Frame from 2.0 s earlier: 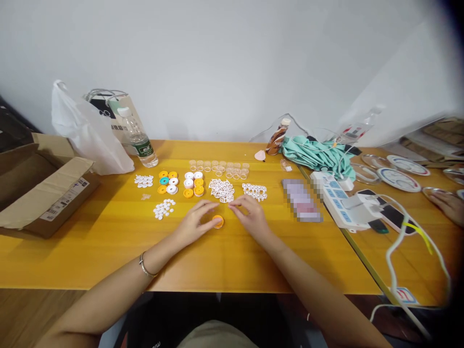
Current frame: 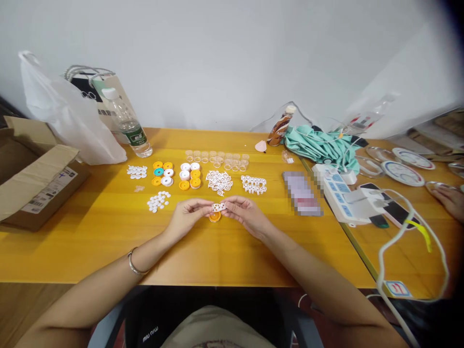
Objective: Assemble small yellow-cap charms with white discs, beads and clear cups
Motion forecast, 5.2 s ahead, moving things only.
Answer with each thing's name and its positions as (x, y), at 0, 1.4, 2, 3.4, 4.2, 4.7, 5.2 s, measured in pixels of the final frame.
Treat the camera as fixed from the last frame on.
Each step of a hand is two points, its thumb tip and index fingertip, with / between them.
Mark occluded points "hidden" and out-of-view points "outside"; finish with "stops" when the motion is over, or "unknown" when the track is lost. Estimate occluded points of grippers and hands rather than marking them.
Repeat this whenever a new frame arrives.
right hand: (226, 205)/(224, 202) (218, 214)/(216, 207) (217, 216)/(222, 210) (221, 211)/(220, 204) (221, 207)/(220, 199) (222, 201)/(220, 201) (224, 204)/(222, 197)

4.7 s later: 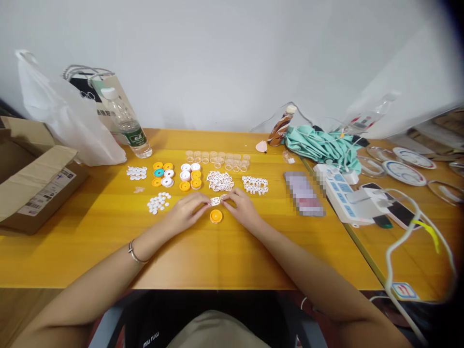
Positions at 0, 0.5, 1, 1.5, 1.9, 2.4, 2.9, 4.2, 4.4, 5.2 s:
yellow round cap: (216, 216) (216, 216) (216, 216) (216, 216) (216, 216) (216, 216) (216, 216) (216, 216) (216, 216) (220, 207)
white perforated disc: (215, 201) (216, 202) (216, 203) (216, 203) (217, 205) (219, 207) (218, 208) (219, 211) (219, 211) (225, 200)
white perforated disc: (224, 198) (226, 201) (226, 201) (232, 194) (228, 200) (226, 202) (222, 206) (222, 209) (222, 209) (227, 198)
left hand: (208, 207)/(212, 204) (210, 209)/(213, 206) (210, 209)/(214, 206) (210, 209)/(213, 206) (212, 210)/(214, 208) (212, 211)/(213, 207) (212, 212)/(215, 207) (214, 216)/(221, 206) (215, 216)/(220, 208) (221, 213)/(221, 204)
right hand: (223, 202)/(222, 202) (226, 205)/(223, 198) (226, 202)/(228, 204) (235, 195)/(233, 188) (230, 202)/(229, 194) (227, 206)/(225, 197) (222, 211)/(219, 202) (221, 213)/(221, 206) (221, 213)/(221, 205) (225, 201)/(225, 195)

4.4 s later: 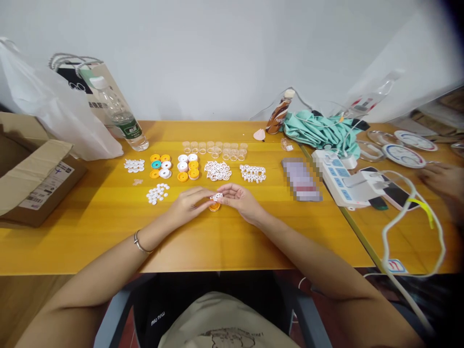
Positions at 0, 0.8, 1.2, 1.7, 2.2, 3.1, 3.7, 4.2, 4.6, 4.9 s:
yellow round cap: (215, 207) (218, 195) (218, 195) (216, 196) (216, 196) (214, 192) stops
white perforated disc: (216, 198) (222, 188) (221, 190) (218, 193) (218, 193) (214, 189) (216, 185) stops
white perforated disc: (219, 196) (224, 186) (222, 189) (220, 192) (219, 191) (215, 188) (217, 184) (218, 187) (214, 182) (216, 183)
small clear cup: (241, 154) (241, 154) (241, 154) (241, 154) (241, 154) (246, 154) (254, 158) (218, 186) (214, 180) (216, 181)
left hand: (213, 203)/(218, 195) (219, 201)/(218, 192) (222, 201)/(219, 193) (221, 200)/(219, 193) (221, 201)/(220, 193) (217, 197)/(215, 189) (217, 194)/(217, 183) (219, 198)/(222, 187) (214, 193)/(216, 182) (213, 195)/(215, 178)
right hand: (218, 200)/(219, 192) (222, 189)/(222, 183) (221, 191)/(219, 187) (219, 194)/(216, 194) (219, 194)/(218, 195) (244, 155)/(247, 151) (244, 156)/(251, 150) (220, 191)/(217, 180) (217, 195)/(219, 173) (216, 194)/(212, 182)

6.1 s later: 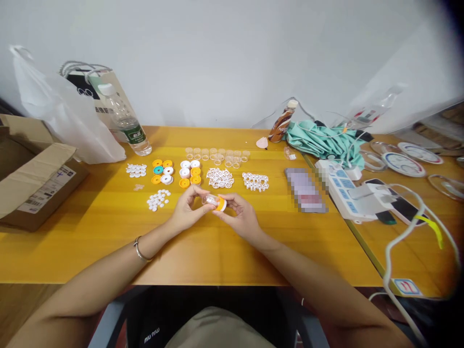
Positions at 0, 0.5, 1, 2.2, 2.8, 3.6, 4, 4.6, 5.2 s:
yellow round cap: (220, 204) (220, 204) (220, 201) (218, 205) (220, 207) (215, 207) (215, 208) (215, 206) (225, 193)
white round base: (224, 205) (223, 205) (223, 203) (223, 205) (225, 208) (219, 213) (217, 214) (219, 208) (231, 195)
small clear cup: (210, 199) (210, 198) (205, 193) (202, 202) (201, 206) (194, 205) (195, 204) (193, 202) hidden
left hand: (212, 205)/(208, 195) (211, 205)/(210, 193) (206, 195)/(200, 189) (211, 211)/(217, 197) (212, 217)/(219, 199) (212, 213)/(216, 200) (211, 216)/(217, 205) (208, 197)/(209, 197) (214, 213)/(216, 198)
right hand: (214, 213)/(218, 198) (214, 215)/(216, 193) (215, 210)/(217, 194) (216, 215)/(220, 199) (217, 221)/(225, 205) (221, 208)/(219, 204) (222, 206)/(215, 210) (220, 207)/(215, 198) (225, 200)/(228, 188)

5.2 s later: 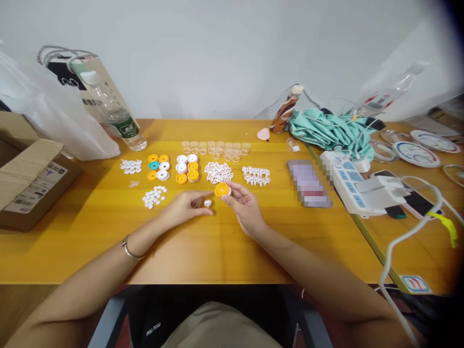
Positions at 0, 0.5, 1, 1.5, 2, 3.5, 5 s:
yellow round cap: (222, 189) (210, 202) (209, 197) (206, 198) (206, 196) (211, 209) (211, 205)
white round base: (228, 191) (218, 203) (216, 204) (222, 202) (223, 197) (219, 208) (214, 209)
left hand: (211, 210)/(213, 194) (211, 209)/(216, 194) (206, 201)/(213, 189) (198, 202)/(207, 185) (199, 202)/(206, 183) (203, 217)/(217, 203) (209, 210)/(220, 194)
right hand: (222, 197)/(225, 183) (214, 209)/(216, 196) (215, 212)/(218, 198) (217, 214)/(223, 193) (225, 203)/(224, 184) (214, 217)/(215, 200) (217, 203)/(212, 192)

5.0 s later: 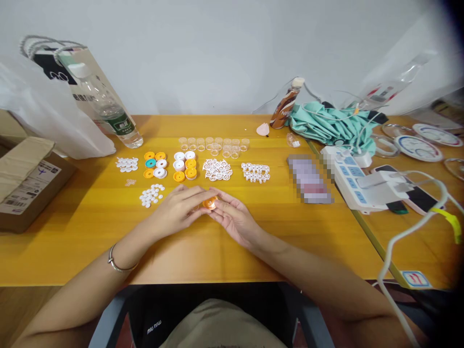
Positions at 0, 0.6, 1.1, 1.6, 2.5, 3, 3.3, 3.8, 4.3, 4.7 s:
yellow round cap: (210, 203) (214, 200) (214, 202) (214, 202) (213, 202) (217, 195) (224, 188) (216, 198) (216, 195) (214, 202)
white round base: (212, 207) (213, 205) (212, 208) hidden hidden hidden hidden hidden (218, 192) (216, 197)
white perforated disc: hidden hidden hidden hidden hidden (207, 203) (206, 201) (210, 198) (210, 202) (208, 214)
white perforated disc: hidden hidden hidden hidden hidden (207, 201) (206, 199) (208, 197) (210, 201) (206, 215)
left hand: (208, 209)/(219, 192) (208, 211)/(219, 196) (205, 209)/(214, 203) (201, 206)/(215, 206) (211, 212)/(214, 201) (205, 198)/(208, 190) (206, 205)/(209, 196) (209, 199)/(212, 196) (210, 203)/(213, 199) (205, 210)/(210, 208)
right hand: (216, 201)/(211, 189) (220, 196)/(219, 190) (218, 196)/(215, 192) (220, 199)/(219, 193) (218, 201)/(217, 196) (224, 196)/(223, 185) (227, 188)/(229, 180) (218, 200)/(220, 189) (217, 201)/(222, 189) (217, 211)/(217, 196)

